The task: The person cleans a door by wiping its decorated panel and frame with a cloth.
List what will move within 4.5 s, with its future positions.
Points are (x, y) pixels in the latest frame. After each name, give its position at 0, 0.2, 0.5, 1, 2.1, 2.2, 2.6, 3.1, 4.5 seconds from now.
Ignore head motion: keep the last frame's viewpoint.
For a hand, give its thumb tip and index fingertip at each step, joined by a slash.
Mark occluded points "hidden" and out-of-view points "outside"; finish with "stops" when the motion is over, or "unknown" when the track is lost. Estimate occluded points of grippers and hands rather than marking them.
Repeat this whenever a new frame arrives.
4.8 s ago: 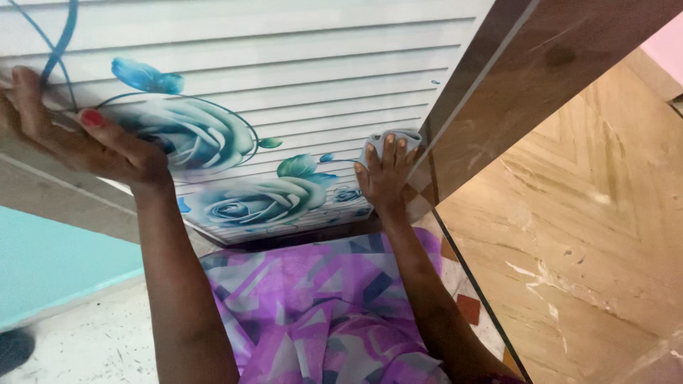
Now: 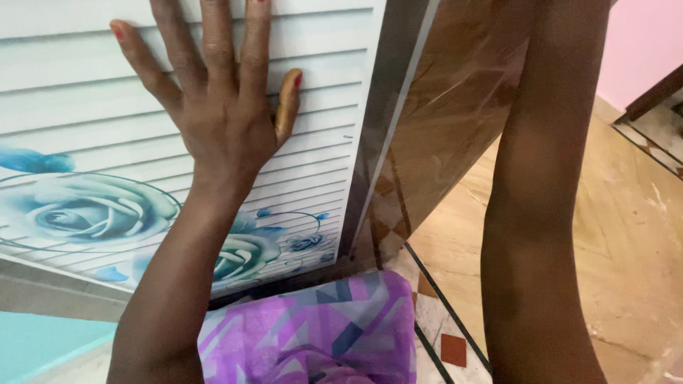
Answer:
grey-blue cleaning cloth: hidden (515, 28) (440, 161) (433, 34) (371, 29) (364, 28) (360, 197) (357, 209) hidden
left hand: (288, 78)/outside (294, 74)/(256, 18) (284, 81)/outside (282, 85)/(262, 9) (277, 91)/(261, 18) (276, 90)/(259, 16) (277, 89)/(258, 18) (271, 84)/(253, 11) (264, 87)/(241, 14)
right hand: outside (532, 27)/outside (426, 162)/(466, 145) (411, 70)/(460, 30) unknown

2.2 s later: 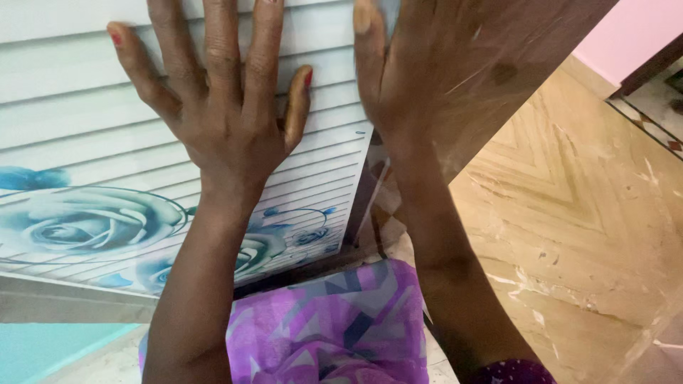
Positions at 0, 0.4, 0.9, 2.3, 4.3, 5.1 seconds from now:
grey-blue cleaning cloth: (386, 15) (368, 189) (365, 201) hidden (523, 23) (532, 64)
left hand: (290, 86)/(272, 4) (291, 85)/(272, 7) (285, 79)/outside (276, 83)/(252, 2) (272, 79)/(250, 3) (273, 76)/outside
right hand: (376, 19)/outside (344, 203)/(360, 184) (339, 214)/(359, 196) unknown

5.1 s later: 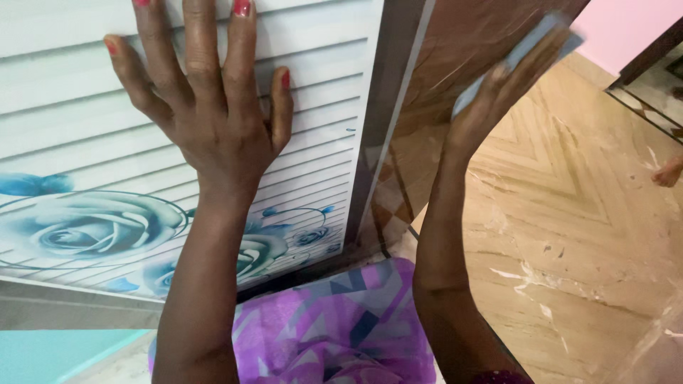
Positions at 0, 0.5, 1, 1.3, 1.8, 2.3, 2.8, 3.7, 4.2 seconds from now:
grey-blue cleaning cloth: (520, 61) (507, 53) (491, 45) (362, 171) (350, 41) (516, 11) (403, 200) hidden hidden
left hand: (268, 84)/(241, 13) (268, 76)/(235, 22) (265, 85)/(238, 21) (266, 84)/(238, 17) (275, 83)/(236, 16) (276, 79)/(239, 20) (266, 83)/(243, 19) (264, 77)/(239, 19) (257, 52)/outside

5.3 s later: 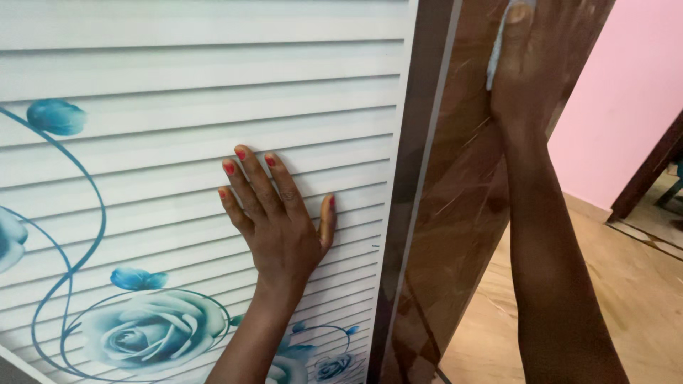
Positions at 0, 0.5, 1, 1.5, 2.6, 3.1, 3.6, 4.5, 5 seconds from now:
grey-blue cleaning cloth: (504, 41) (519, 54) (534, 68) (550, 81) (408, 215) (488, 87) (543, 79) (287, 149) (286, 139)
left hand: (329, 193)/(267, 158) (331, 192)/(270, 156) (329, 193)/(270, 157) (327, 200)/(267, 159) (327, 198)/(268, 162) (327, 203)/(269, 164) (331, 202)/(273, 164) (325, 224)/(304, 184) (334, 182)/(290, 139)
right hand: (492, 27)/outside (344, 40)/outside unknown

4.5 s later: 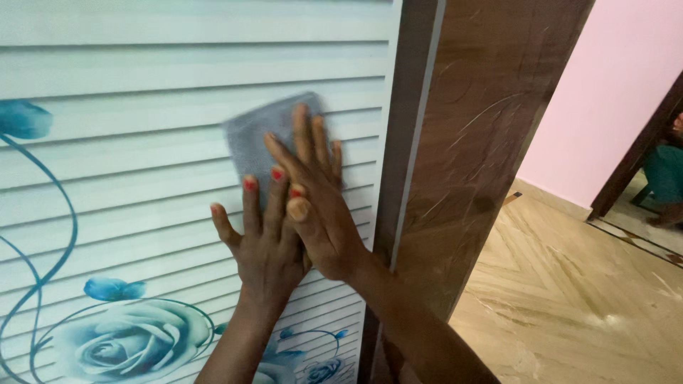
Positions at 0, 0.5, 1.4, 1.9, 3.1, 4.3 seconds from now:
grey-blue cleaning cloth: (275, 147) (275, 138) (319, 46) hidden outside (47, 302)
left hand: (316, 222)/(294, 183) (324, 180)/(279, 138) (375, 81)/(352, 9) unknown
right hand: (312, 207)/(289, 145) (326, 75)/(347, 8) (388, 79)/(416, 30) (375, 81)/(410, 34) (357, 115)/(385, 68) (171, 189)/(186, 129)

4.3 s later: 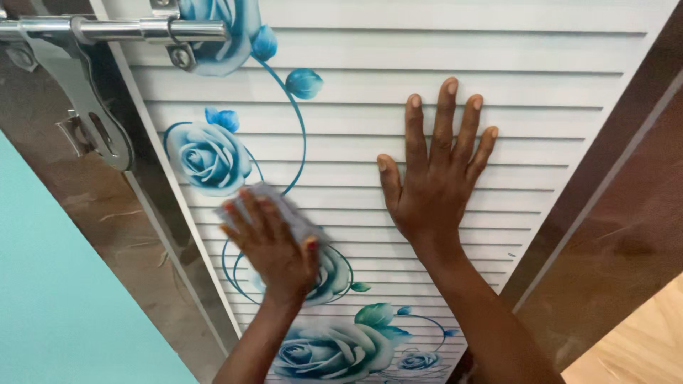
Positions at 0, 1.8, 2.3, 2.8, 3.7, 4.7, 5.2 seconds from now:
grey-blue cleaning cloth: (272, 222) hidden (407, 245) (634, 120) outside (490, 236) (591, 154)
left hand: (308, 238)/(259, 201) (321, 202)/(282, 166) (315, 206)/(277, 167) (320, 206)/(275, 170) (319, 204)/(277, 167) (467, 179)/(454, 121) (464, 180)/(450, 122)

